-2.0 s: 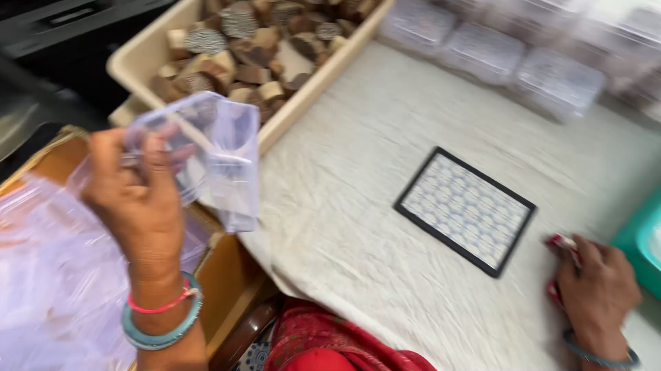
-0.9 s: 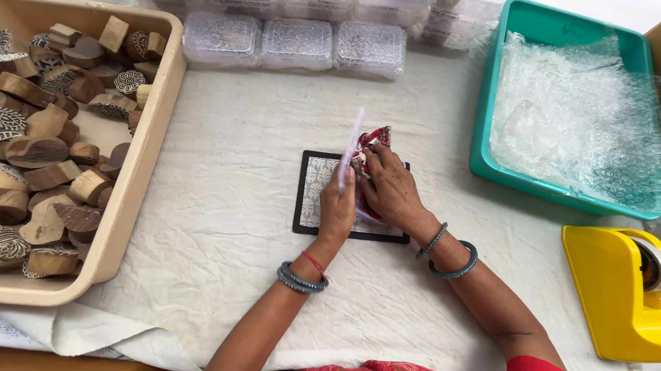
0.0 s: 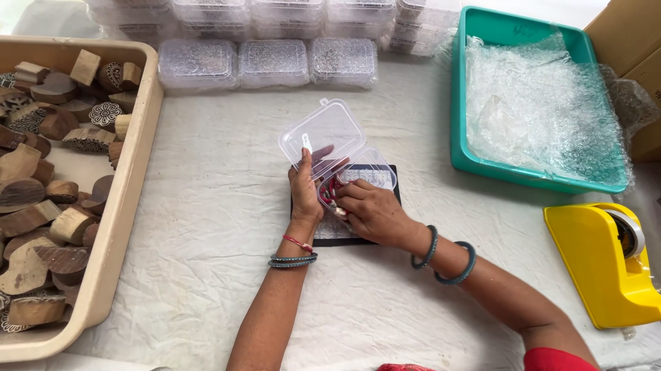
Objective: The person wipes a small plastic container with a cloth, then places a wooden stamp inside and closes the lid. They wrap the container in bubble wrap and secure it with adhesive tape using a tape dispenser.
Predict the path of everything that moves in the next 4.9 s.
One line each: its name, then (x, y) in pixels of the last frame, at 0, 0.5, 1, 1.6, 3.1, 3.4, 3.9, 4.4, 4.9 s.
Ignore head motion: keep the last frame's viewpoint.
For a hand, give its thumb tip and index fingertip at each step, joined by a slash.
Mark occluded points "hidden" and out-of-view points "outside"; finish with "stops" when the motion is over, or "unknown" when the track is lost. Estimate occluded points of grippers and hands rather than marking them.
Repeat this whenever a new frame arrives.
clear hinged plastic container: (338, 160) (351, 161) (348, 197) (351, 195) (330, 226) (308, 221) (314, 174) (296, 136) (293, 135)
red floral cloth: (334, 194) (346, 202) (351, 150) (321, 164) (327, 171) (304, 206) (359, 212) (355, 196) (351, 191)
left hand: (303, 148)/(332, 147) (325, 153)/(349, 155) (338, 186)/(340, 144) (299, 153)/(334, 137) (312, 158)/(328, 159) (300, 161)/(320, 153) (263, 139)/(274, 158) (274, 151)/(294, 143) (279, 159)/(295, 145)
right hand: (345, 217)/(338, 206) (347, 227)/(347, 221) (358, 161)/(356, 141) (326, 192)/(317, 169) (315, 178)/(310, 155) (318, 219)/(297, 211) (353, 219)/(351, 178) (364, 196)/(349, 173) (352, 205)/(343, 180)

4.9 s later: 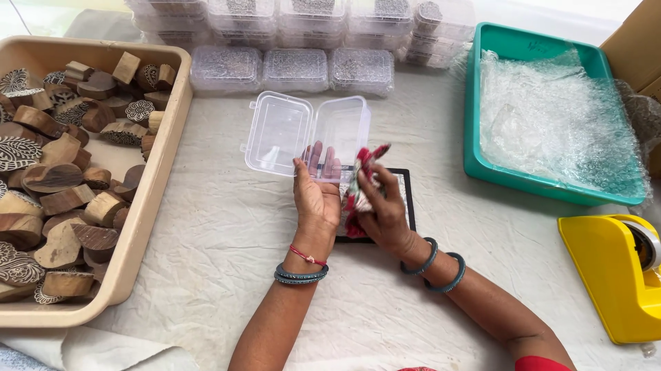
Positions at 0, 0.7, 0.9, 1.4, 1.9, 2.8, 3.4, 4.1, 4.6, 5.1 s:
clear hinged plastic container: (308, 136) (306, 148) (329, 137) (330, 153) (349, 190) (351, 163) (330, 141) (337, 145) (328, 160) (356, 190)
red floral cloth: (362, 188) (356, 165) (383, 181) (366, 181) (392, 170) (402, 159) (382, 167) (380, 184) (403, 232) (347, 163)
left hand: (294, 158)/(310, 146) (330, 166)/(337, 159) (330, 161)/(337, 150) (346, 167)/(353, 147) (338, 175)/(347, 159) (326, 161)/(336, 156) (327, 163)/(323, 154) (319, 153)/(328, 142) (307, 151)/(315, 147) (327, 169)/(345, 178)
right hand: (362, 202)/(355, 176) (349, 205)/(344, 173) (385, 181)/(378, 165) (368, 190)/(362, 158) (409, 160)/(395, 152) (424, 154)/(411, 139) (386, 171)/(382, 150) (381, 185)/(371, 177) (394, 216)/(377, 208) (347, 192)/(339, 168)

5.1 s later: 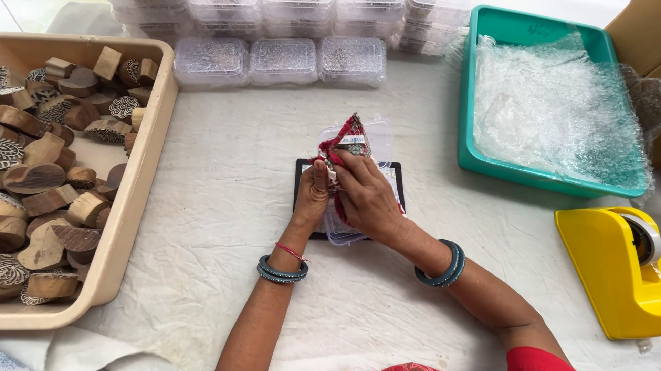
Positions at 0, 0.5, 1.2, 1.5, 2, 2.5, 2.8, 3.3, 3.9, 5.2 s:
clear hinged plastic container: (354, 183) (351, 176) (342, 168) (335, 163) (339, 165) (331, 159) (332, 157) (328, 160) (343, 164) (364, 173)
red floral cloth: (343, 157) (342, 183) (374, 193) (349, 189) (362, 191) (358, 192) (357, 206) (397, 254) (483, 218) (483, 218)
left hand: (324, 163)/(344, 172) (312, 158)/(337, 170) (308, 152)/(334, 155) (295, 151)/(324, 158) (300, 154)/(326, 166) (293, 156)/(319, 170) (293, 159)/(315, 175) (280, 148)/(311, 159) (311, 131)/(305, 135) (356, 218)/(332, 166)
right hand: (344, 186)/(335, 162) (354, 191)/(333, 164) (388, 195)/(373, 180) (348, 219)/(326, 194) (361, 215)/(355, 208) (357, 190)/(355, 161) (352, 205)/(357, 192) (388, 254)/(369, 240) (372, 214)/(368, 203) (373, 231)/(362, 193)

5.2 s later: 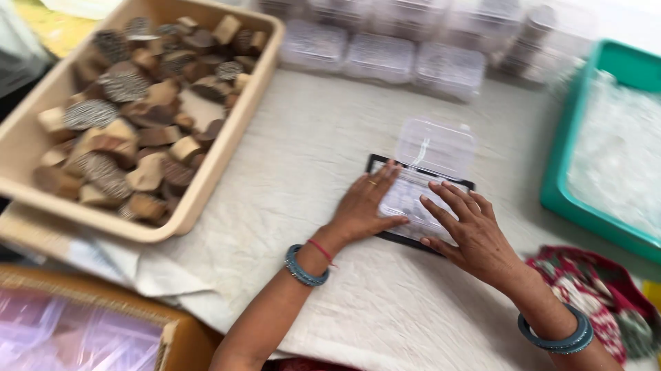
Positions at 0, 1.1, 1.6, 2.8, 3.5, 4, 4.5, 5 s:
red floral cloth: (591, 301) (591, 301) (591, 301) (614, 305) (495, 266) (590, 277) (526, 298) (505, 283)
wooden stamp with tree carving: hidden hidden hidden (416, 175) (462, 254) (477, 242) (493, 266) (487, 266)
left hand: (408, 223)/(398, 165) (168, 114)/(143, 103) (180, 103)/(161, 85) (413, 191)/(411, 151) (477, 291)/(482, 210) (477, 273)/(474, 201) (487, 297)/(496, 230) (477, 282)/(482, 230)
right hand: (425, 239)/(423, 199) (410, 218)/(414, 200) (411, 216)/(414, 203) (531, 270)/(543, 238) (482, 323)/(475, 287) (592, 303)/(592, 274) (552, 289)/(529, 246) (484, 307)/(503, 287)

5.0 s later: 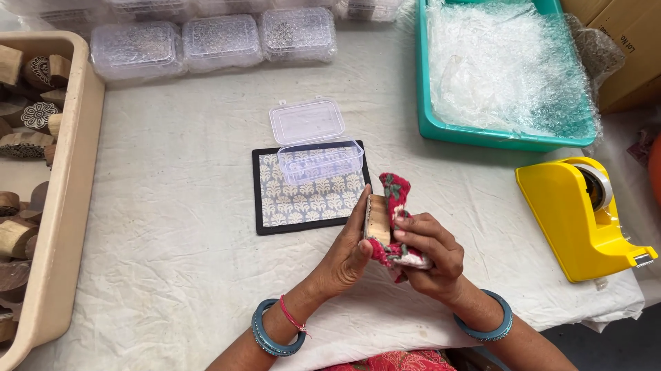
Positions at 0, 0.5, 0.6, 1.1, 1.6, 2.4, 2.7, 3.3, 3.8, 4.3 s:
red floral cloth: (396, 229) (389, 218) (405, 211) (446, 205) (373, 147) (362, 118) (350, 104) (439, 191) stops
wooden stamp with tree carving: (377, 220) (376, 220) (383, 234) (375, 221) (345, 141) (340, 109) (337, 116) (317, 121) (320, 120) (306, 162)
left hand: (366, 242)/(367, 187) (356, 222)/(387, 206) (368, 227)/(391, 210) (389, 248)/(351, 172) (353, 164)/(330, 90) (341, 123)/(331, 91) (340, 136)/(331, 100) (312, 129)/(302, 124) (301, 184)/(285, 169) (298, 201)/(284, 179)
right hand: (391, 255)/(396, 233) (397, 238)/(396, 212) (413, 224)/(412, 202) (457, 218)/(443, 194) (370, 127)/(360, 121) (367, 102)/(363, 96) (346, 91)/(346, 86) (362, 169)/(362, 97) (321, 154)/(324, 98) (313, 191)/(311, 149)

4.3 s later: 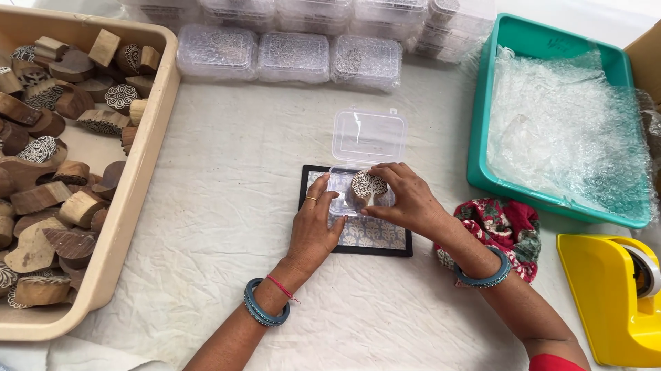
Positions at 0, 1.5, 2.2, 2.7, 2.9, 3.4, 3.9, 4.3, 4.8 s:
clear hinged plastic container: (366, 168) (359, 178) (353, 185) (354, 186) (358, 183) (357, 183) (356, 185) (355, 187) (348, 189)
red floral cloth: (491, 239) (491, 239) (491, 239) (491, 239) (491, 239) (491, 239) (491, 239) (449, 209) (377, 179)
wooden stamp with tree carving: (368, 185) (353, 180) stops
left hand: (346, 219)/(337, 195) (336, 213)/(311, 165) (334, 219)/(325, 177) (335, 218)/(329, 156) (336, 222)/(332, 152) (338, 219)/(332, 153) (342, 220)/(328, 145) (342, 220)/(323, 143) (341, 221)/(321, 143)
right hand: (365, 213)/(370, 171) (404, 160)/(394, 150) (376, 221)/(371, 177) (369, 223)/(374, 163) (371, 220)/(379, 157) (373, 219)/(380, 159) (438, 248)/(445, 192) (450, 209)/(452, 193) (353, 189)/(353, 172)

